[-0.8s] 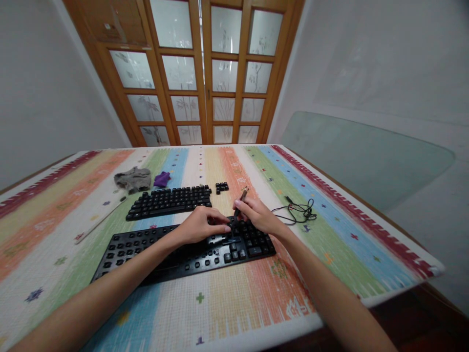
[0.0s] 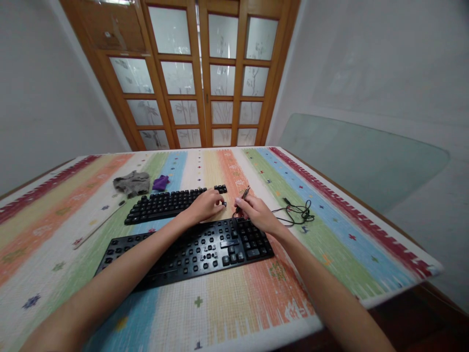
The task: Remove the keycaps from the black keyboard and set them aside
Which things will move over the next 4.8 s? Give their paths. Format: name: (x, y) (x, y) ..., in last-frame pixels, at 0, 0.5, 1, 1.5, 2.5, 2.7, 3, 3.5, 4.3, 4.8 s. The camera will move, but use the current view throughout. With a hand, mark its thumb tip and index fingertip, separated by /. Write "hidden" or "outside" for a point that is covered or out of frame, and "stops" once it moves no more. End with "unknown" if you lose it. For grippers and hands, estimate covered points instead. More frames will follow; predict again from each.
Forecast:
metal keycap puller tool: (243, 198) (243, 198) (243, 198) (242, 200) (243, 212) (238, 215) (237, 218) (232, 211) (236, 204) (236, 208)
black keycap: (224, 204) (223, 202) (222, 196) (221, 194) (217, 195) stops
left hand: (224, 207)/(223, 207) (220, 205)/(221, 205) (220, 199)/(222, 201) (220, 196)/(221, 197) (222, 225)/(221, 224) (221, 225)/(219, 225) (220, 225)/(219, 225) (219, 226)/(222, 226) (227, 237)/(228, 228) (225, 235)/(224, 233)
right hand: (235, 199)/(236, 210) (236, 199)/(235, 209) (235, 200)/(236, 210) (235, 202)/(236, 212) (236, 218)/(241, 226) (232, 226)/(237, 230) (232, 228)/(234, 232) (227, 214)/(231, 221) (231, 207)/(229, 215) (232, 209)/(230, 217)

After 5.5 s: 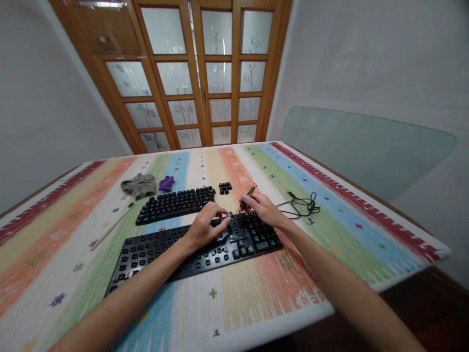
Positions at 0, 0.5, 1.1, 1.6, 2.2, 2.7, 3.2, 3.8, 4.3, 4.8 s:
metal keycap puller tool: (248, 196) (263, 185) (268, 190) (267, 192) (266, 193) (265, 193) (253, 218) (251, 224) (250, 230) (244, 212)
black keycap: (229, 215) (231, 203) (231, 202) (233, 196) (230, 190) stops
left hand: (228, 218)/(227, 217) (232, 206)/(230, 206) (230, 203)/(229, 203) (233, 200)/(235, 199) (232, 192)/(233, 192) (230, 190)/(233, 186) (234, 250)/(237, 242) (236, 257)/(238, 244) stops
right hand: (242, 197)/(240, 205) (257, 187)/(254, 194) (263, 191)/(259, 198) (262, 191)/(259, 201) (260, 193)/(258, 202) (260, 195)/(256, 204) (246, 225)/(246, 233) (244, 235)/(244, 238) (242, 242)/(241, 242) (240, 217)/(242, 226)

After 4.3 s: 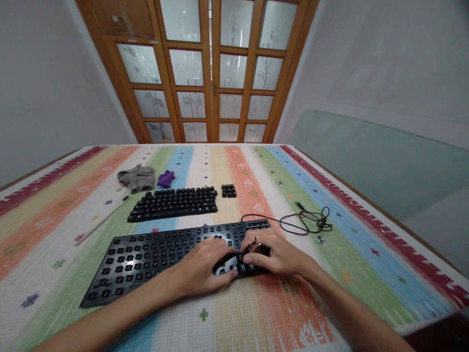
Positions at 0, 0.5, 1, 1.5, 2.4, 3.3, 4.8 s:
metal keycap puller tool: (253, 246) (247, 223) (255, 227) (260, 224) (264, 219) (265, 220) (248, 262)
black keycap: hidden hidden (237, 251) (237, 248) (232, 201) stops
left hand: (234, 273)/(237, 260) (234, 273)/(237, 258) (241, 266)/(243, 243) (238, 254)/(239, 247) (230, 205)/(237, 199) (229, 202)/(229, 200) (230, 279)/(227, 271)
right hand: (243, 261)/(242, 258) (243, 228)/(244, 239) (251, 230)/(247, 240) (255, 227)/(248, 237) (257, 223)/(250, 232) (257, 225)/(253, 231) (236, 277)/(234, 273)

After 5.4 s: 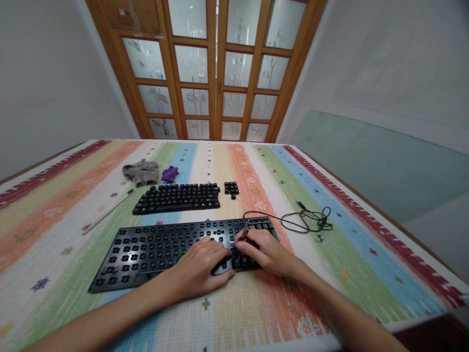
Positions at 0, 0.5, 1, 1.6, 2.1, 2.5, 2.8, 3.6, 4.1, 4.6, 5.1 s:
metal keycap puller tool: (243, 237) (248, 227) (253, 232) (257, 230) (259, 228) (258, 231) (259, 231) (260, 235) (254, 245) (250, 238) (255, 218)
black keycap: hidden hidden (237, 255) (237, 213) (231, 202) stops
left hand: (231, 274)/(231, 260) (230, 274)/(231, 260) (235, 264)/(233, 257) (234, 218)/(233, 216) (229, 205)/(227, 204) (229, 203)/(226, 201) (227, 203)/(226, 199) (227, 202)/(227, 197) (235, 239)/(237, 235) (236, 242)/(237, 243) (235, 243)/(238, 241)
right hand: (238, 245)/(236, 250) (241, 230)/(243, 241) (247, 236)/(246, 245) (251, 234)/(248, 240) (253, 235)/(250, 240) (251, 237)/(251, 242) (252, 239)/(251, 243) (252, 246)/(250, 247) (247, 259)/(247, 260) (244, 246)/(242, 249) (250, 222)/(249, 233)

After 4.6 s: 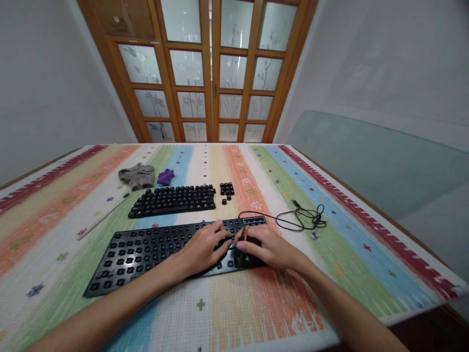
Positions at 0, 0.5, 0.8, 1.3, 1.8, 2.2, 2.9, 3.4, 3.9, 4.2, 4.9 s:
metal keycap puller tool: (243, 238) (248, 218) (254, 216) (253, 221) (251, 229) (255, 228) (254, 227) (254, 228) (254, 228) (254, 229) (259, 234)
black keycap: hidden hidden hidden (239, 251) (234, 256) (230, 251) (230, 201) stops
left hand: (230, 242)/(232, 243) (229, 243)/(232, 241) (233, 255)/(239, 241) (241, 256)/(238, 252) (234, 265)/(232, 258) (228, 256)/(227, 251) (228, 204)/(227, 203) (228, 203)/(226, 201) (231, 204)/(231, 204) (230, 203)/(231, 204) (233, 240)/(238, 234)
right hand: (237, 246)/(236, 249) (243, 222)/(243, 233) (249, 221)/(246, 231) (247, 227)/(246, 237) (245, 237)/(245, 244) (247, 235)/(246, 242) (247, 234)/(245, 240) (247, 235)/(245, 240) (246, 236)/(245, 241) (246, 235)/(246, 240) (252, 242)/(254, 246)

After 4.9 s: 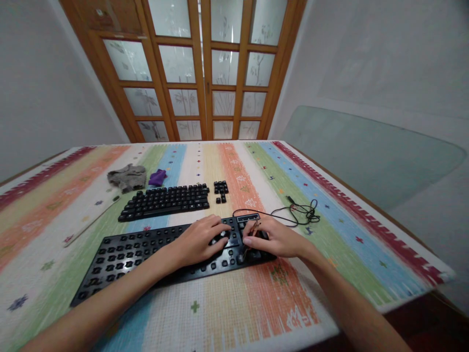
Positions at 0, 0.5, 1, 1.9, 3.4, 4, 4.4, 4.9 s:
metal keycap puller tool: (252, 233) (246, 240) (244, 232) (256, 222) (258, 224) (258, 225) (253, 225) (253, 225)
black keycap: (240, 259) hidden hidden (239, 250) (236, 243) (234, 236) (234, 240) (234, 241)
left hand: (226, 240)/(232, 233) (227, 244)/(231, 239) (227, 244)/(231, 239) (244, 262)/(245, 244) (237, 251)/(230, 242) (233, 238)/(231, 233) (234, 244)/(233, 238) (235, 245)/(232, 236)
right hand: (244, 241)/(247, 245) (239, 257)/(242, 260) (236, 238)/(242, 248) (250, 226)/(246, 239) (249, 232)/(239, 236) (247, 235)/(233, 236) (246, 232)/(235, 237) (247, 231)/(238, 235)

